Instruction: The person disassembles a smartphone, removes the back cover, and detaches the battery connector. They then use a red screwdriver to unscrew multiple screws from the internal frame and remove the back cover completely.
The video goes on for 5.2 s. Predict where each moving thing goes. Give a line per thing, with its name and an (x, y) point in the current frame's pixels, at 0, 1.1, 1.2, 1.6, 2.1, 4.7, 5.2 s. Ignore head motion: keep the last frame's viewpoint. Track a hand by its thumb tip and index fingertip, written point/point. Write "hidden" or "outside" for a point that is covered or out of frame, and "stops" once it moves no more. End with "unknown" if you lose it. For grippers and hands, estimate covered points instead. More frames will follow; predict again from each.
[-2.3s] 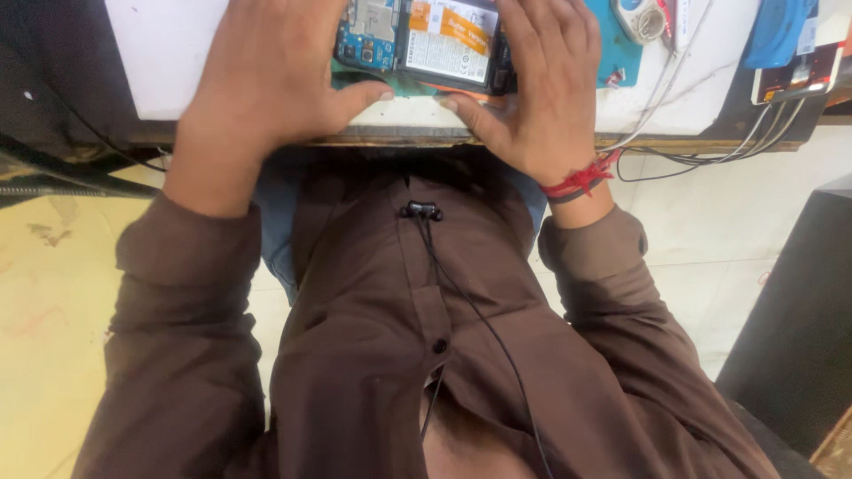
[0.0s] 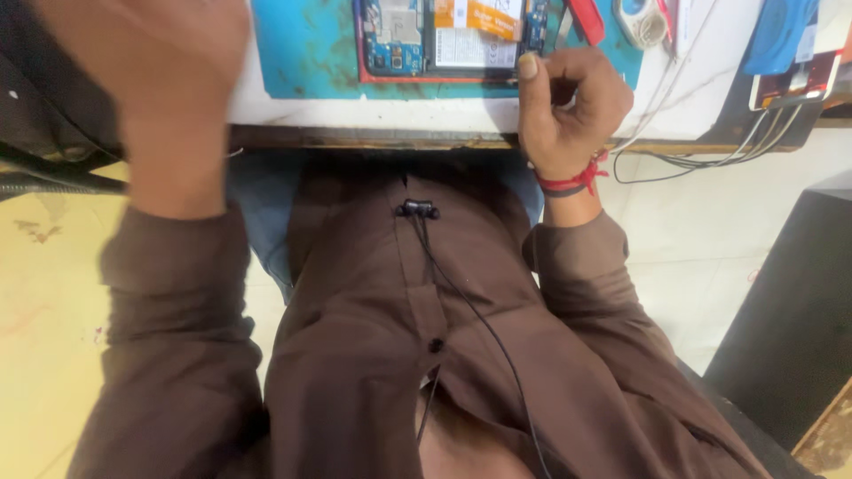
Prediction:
right hand: (528, 55)/(547, 78) (522, 57)/(540, 80) (537, 72)/(552, 102) (559, 80)/(569, 119) (554, 77)/(564, 116) unknown

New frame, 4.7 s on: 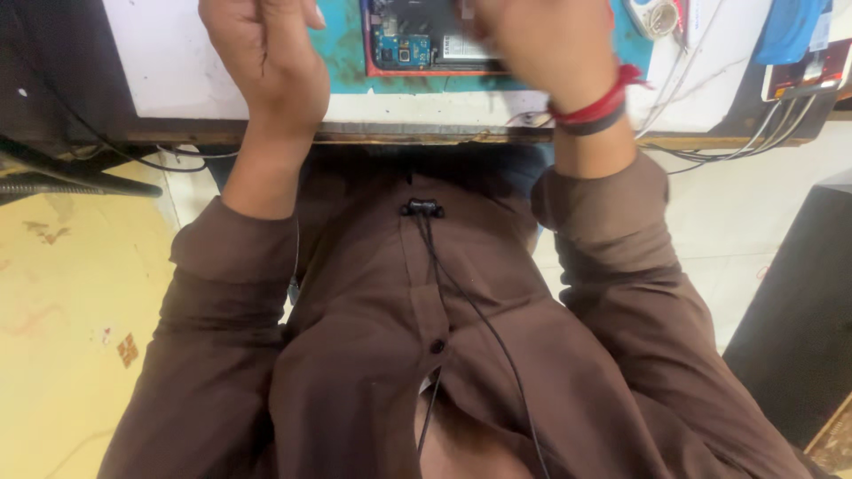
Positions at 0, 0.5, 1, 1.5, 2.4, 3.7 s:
left hand: outside/(309, 24) (374, 40)/(332, 16) (388, 75)/(365, 3) (391, 70)/outside (378, 63)/outside (421, 133)/(409, 39)

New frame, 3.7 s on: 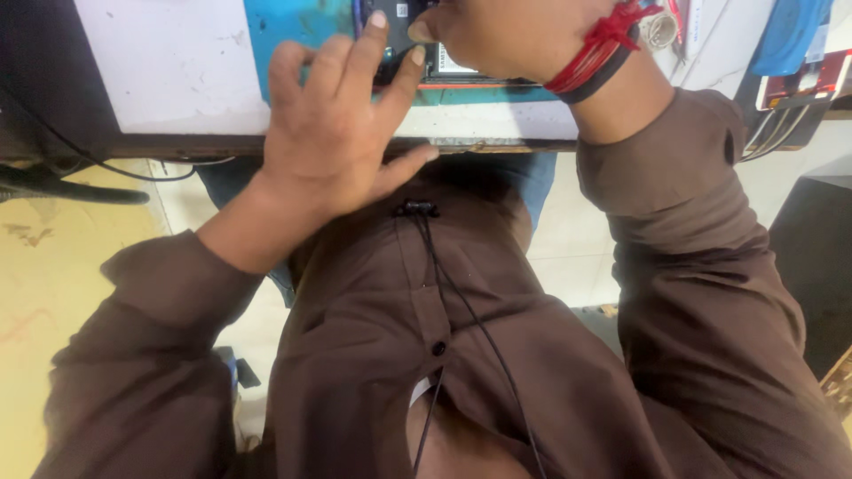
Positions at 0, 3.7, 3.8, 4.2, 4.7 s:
opened smartphone: (447, 48) (435, 42) (439, 41) (431, 33) (430, 30)
black motherboard cover: (398, 32) (374, 45) stops
left hand: (416, 149)/(404, 57) (414, 97)/outside (457, 106)/(459, 37) (474, 97)/(479, 79) (474, 94)/(479, 79)

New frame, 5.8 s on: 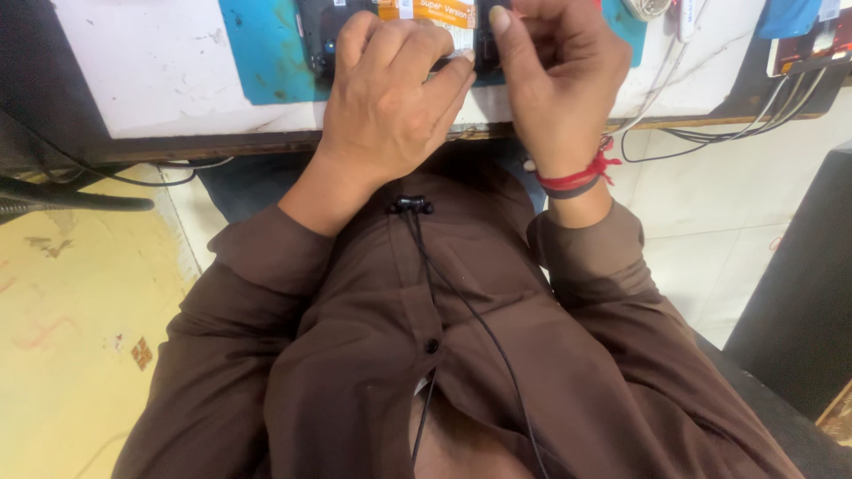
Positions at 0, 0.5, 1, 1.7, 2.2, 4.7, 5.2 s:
small black speaker cover: (490, 29) (485, 30) (493, 26) (489, 36) (485, 26) (499, 3) (499, 3)
left hand: (454, 79)/(459, 64) (450, 81)/(459, 66) (441, 83)/(455, 56) (447, 78)/(457, 40) (448, 78)/(460, 43) (492, 141)/(513, 26) (493, 143)/(503, 15)
right hand: (499, 11)/(510, 15) (491, 7)/(509, 14) (512, 75)/(526, 32) (506, 73)/(498, 7) (506, 54)/(501, 15) outside outside

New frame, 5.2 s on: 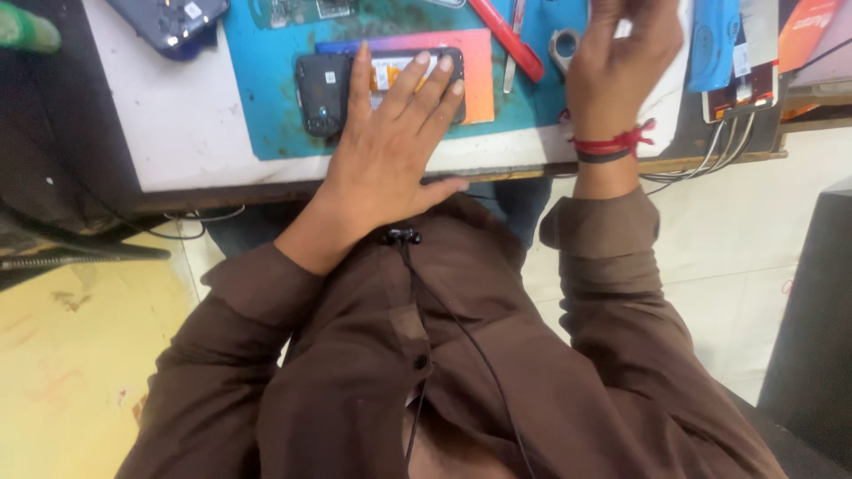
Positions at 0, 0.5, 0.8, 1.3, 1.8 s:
red screwdriver: hidden hidden hidden (552, 23) (532, 19)
right hand: outside outside outside (541, 33)/outside (525, 26)/outside

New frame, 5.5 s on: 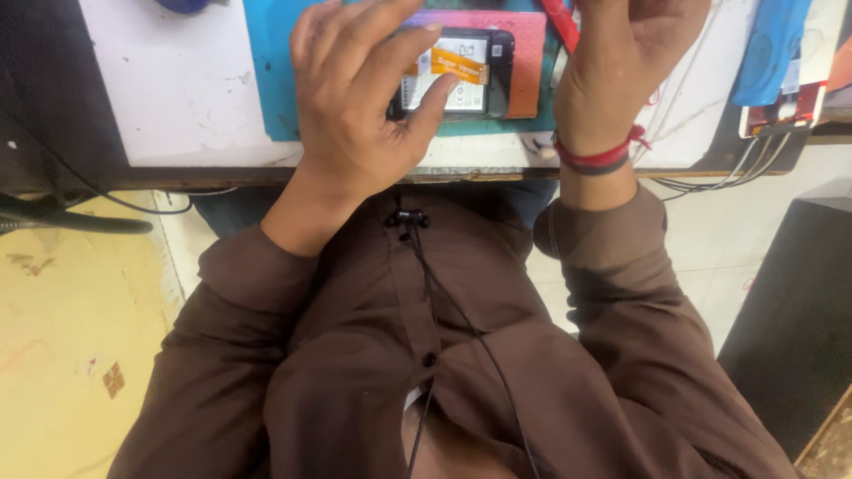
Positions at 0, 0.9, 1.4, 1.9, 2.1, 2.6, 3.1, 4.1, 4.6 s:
red screwdriver: hidden (533, 55) (580, 41) (561, 45) (566, 51) (564, 51) (529, 57) hidden hidden
left hand: (447, 77)/(430, 34) (438, 75)/(438, 66) (459, 117)/(440, 3) (457, 126)/(433, 5) (457, 124)/(436, 7) (462, 113)/(484, 107) (461, 126)/(485, 102) (471, 120)/(499, 84) (473, 116)/(505, 92)
right hand: outside (530, 69)/outside (576, 50)/outside (564, 50)/(589, 4) (524, 46)/(559, 27) (564, 48)/(583, 43) (539, 60)/(582, 47) unknown

